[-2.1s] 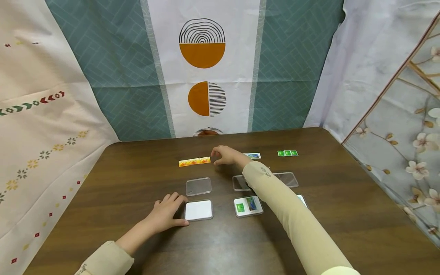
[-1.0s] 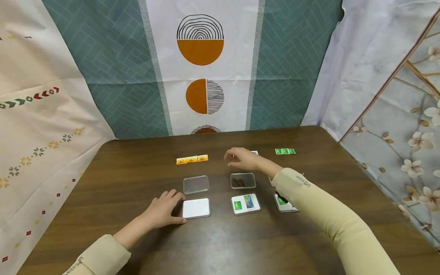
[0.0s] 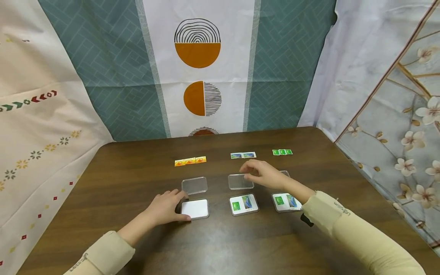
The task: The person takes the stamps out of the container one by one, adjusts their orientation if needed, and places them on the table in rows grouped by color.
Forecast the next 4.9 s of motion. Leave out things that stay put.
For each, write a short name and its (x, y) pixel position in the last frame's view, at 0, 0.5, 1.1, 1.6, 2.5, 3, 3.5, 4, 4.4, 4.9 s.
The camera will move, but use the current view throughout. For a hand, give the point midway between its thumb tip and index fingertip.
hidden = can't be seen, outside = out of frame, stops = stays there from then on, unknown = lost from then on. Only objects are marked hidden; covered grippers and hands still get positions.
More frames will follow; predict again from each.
left hand: (186, 210) (199, 203) (221, 204) (231, 207) (232, 207) (231, 207) stops
right hand: (240, 175) (252, 190) (255, 197) (251, 198) (238, 206) (236, 205) stops

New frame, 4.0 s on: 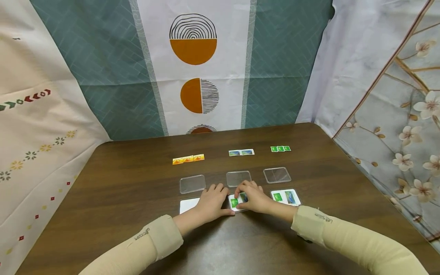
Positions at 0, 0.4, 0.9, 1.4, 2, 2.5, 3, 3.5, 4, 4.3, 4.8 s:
small green stamp: (234, 203) (234, 203) (232, 203) (231, 202) (235, 193) (244, 177) (257, 159) (265, 147) stops
right hand: (234, 204) (233, 203) (232, 204) (232, 203) (236, 194) (246, 177) (258, 159) (266, 146) stops

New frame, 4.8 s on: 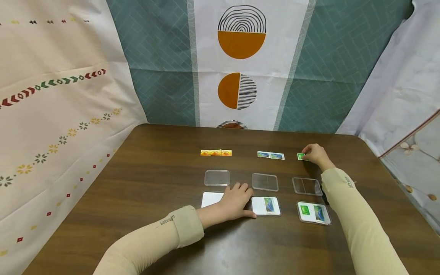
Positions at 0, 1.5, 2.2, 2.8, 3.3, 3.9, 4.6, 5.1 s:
right hand: (301, 155) (303, 156) (292, 169) (281, 181) (278, 189) (274, 199) (269, 202) (269, 204)

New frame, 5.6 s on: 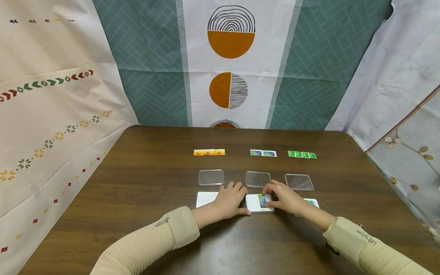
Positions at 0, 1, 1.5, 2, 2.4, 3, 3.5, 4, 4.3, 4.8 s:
blue landscape stamp: (264, 201) (264, 200) (265, 203) (264, 202) (263, 198) (262, 185) (257, 172) (254, 157) (249, 153) (244, 151)
right hand: (262, 201) (264, 201) (263, 199) (262, 196) (262, 193) (260, 180) (255, 168) (251, 154) (246, 151) (241, 147)

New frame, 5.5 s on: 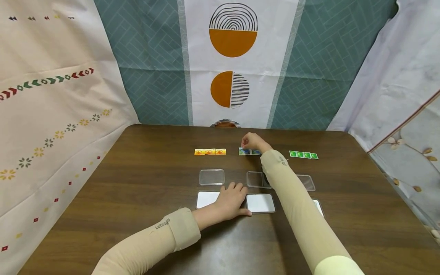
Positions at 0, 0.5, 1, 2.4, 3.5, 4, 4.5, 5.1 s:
left hand: (247, 205) (247, 205) (247, 206) (249, 205) (250, 205) (253, 202) (268, 201) (282, 203)
right hand: (241, 148) (241, 148) (243, 148) (262, 155) (287, 177) (298, 189) (307, 199) (313, 206)

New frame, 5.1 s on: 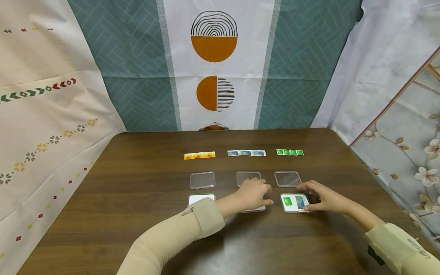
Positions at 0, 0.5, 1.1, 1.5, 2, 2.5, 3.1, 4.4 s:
left hand: (269, 200) (280, 202) (287, 203) (287, 204) (286, 204) (287, 206) stops

